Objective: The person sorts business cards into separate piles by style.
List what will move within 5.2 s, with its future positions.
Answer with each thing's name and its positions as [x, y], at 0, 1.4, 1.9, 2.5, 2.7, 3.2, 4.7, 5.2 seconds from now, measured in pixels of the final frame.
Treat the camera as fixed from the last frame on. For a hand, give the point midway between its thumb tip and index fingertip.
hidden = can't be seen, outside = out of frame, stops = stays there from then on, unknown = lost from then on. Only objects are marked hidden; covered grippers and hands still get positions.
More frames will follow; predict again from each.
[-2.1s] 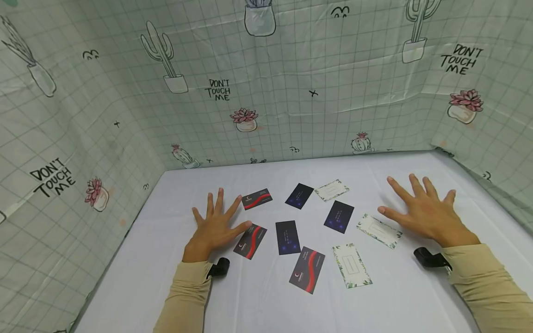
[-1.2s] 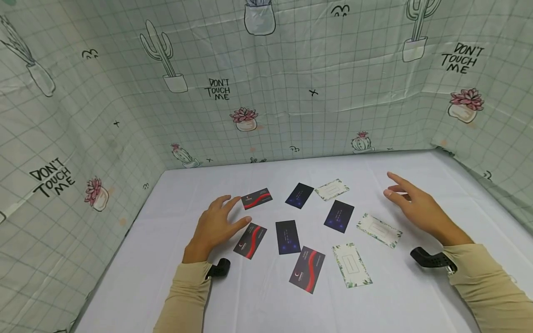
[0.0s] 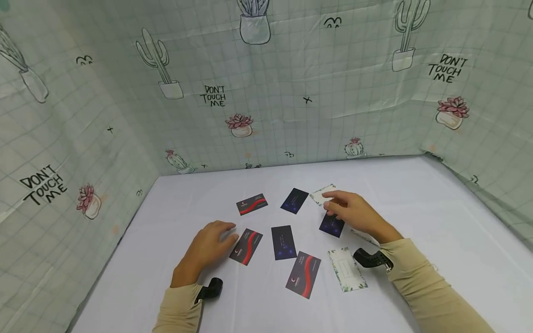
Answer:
gray business card with red wave: [246, 247] [246, 247] [246, 246] [247, 245] [246, 244] [248, 243] [248, 227] [248, 221]
left hand: [239, 231] [244, 244] [243, 244] [245, 245] [245, 245] [245, 245] [240, 226] [235, 216]
right hand: [325, 199] [263, 226] [262, 236] [263, 234] [263, 232] [262, 230] [266, 220] [266, 218]

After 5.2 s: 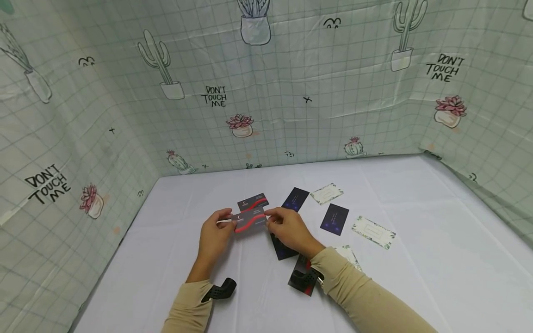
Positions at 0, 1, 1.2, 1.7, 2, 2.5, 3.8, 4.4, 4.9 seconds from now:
left hand: [237, 215] [238, 224] [239, 225] [242, 226] [242, 226] [243, 226] [244, 207] stops
right hand: [267, 217] [262, 223] [262, 223] [265, 223] [265, 223] [265, 220] [267, 199] stops

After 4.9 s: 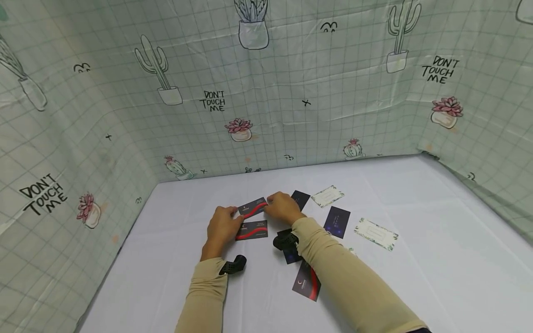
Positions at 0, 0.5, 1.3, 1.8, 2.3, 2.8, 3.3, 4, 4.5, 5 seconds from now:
gray business card with red wave: [253, 208] [253, 207] [253, 206] [252, 206] [252, 205] [255, 202] [258, 203] [255, 210] [252, 219] [252, 223]
right hand: [269, 202] [267, 203] [268, 200] [268, 201] [269, 200] [271, 199] [275, 197] [272, 204] [268, 213] [269, 217]

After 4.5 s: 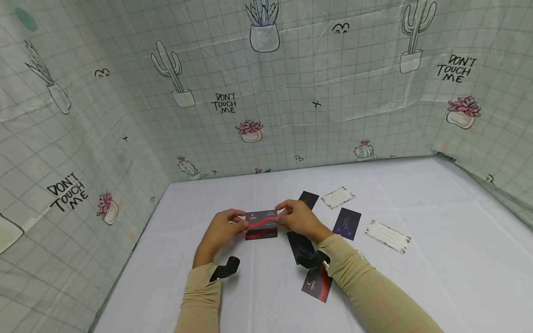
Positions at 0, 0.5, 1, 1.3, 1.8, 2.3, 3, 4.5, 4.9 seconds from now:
gray business card with red wave: [261, 219] [261, 223] [261, 226] stops
left hand: [250, 218] [251, 221] [250, 223] [251, 224] [252, 225] [251, 225] [269, 218] [300, 274] [302, 277]
right hand: [278, 213] [279, 218] [279, 220] [279, 220] [279, 220] [278, 218] [290, 211] [322, 257] [323, 256]

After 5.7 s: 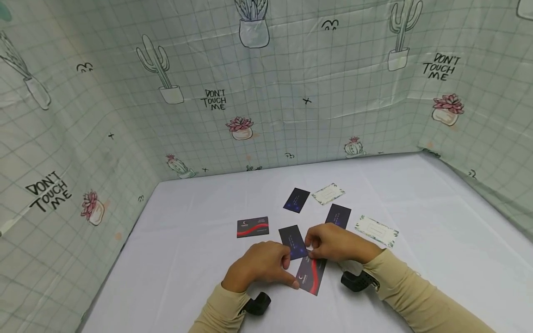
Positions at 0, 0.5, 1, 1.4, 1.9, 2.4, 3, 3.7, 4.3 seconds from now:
gray business card with red wave: [311, 274] [310, 270] [310, 267] [312, 264] [315, 262] [313, 253] [303, 236] [299, 225] [290, 223]
left hand: [292, 275] [292, 272] [293, 271] [295, 271] [298, 267] [296, 256] [288, 232] [288, 226] [280, 222]
right hand: [310, 250] [314, 253] [313, 247] [317, 246] [318, 246] [320, 238] [315, 224] [311, 217] [303, 221]

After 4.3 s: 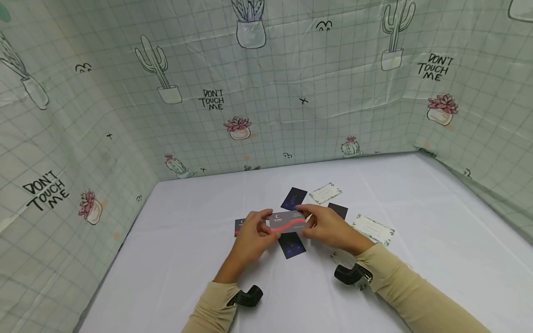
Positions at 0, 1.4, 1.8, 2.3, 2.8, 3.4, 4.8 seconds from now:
gray business card with red wave: [287, 222] [260, 220] [256, 219] [251, 222] stops
left hand: [277, 221] [253, 219] [247, 219] [244, 223] stops
right hand: [300, 219] [273, 216] [269, 215] [264, 218] stops

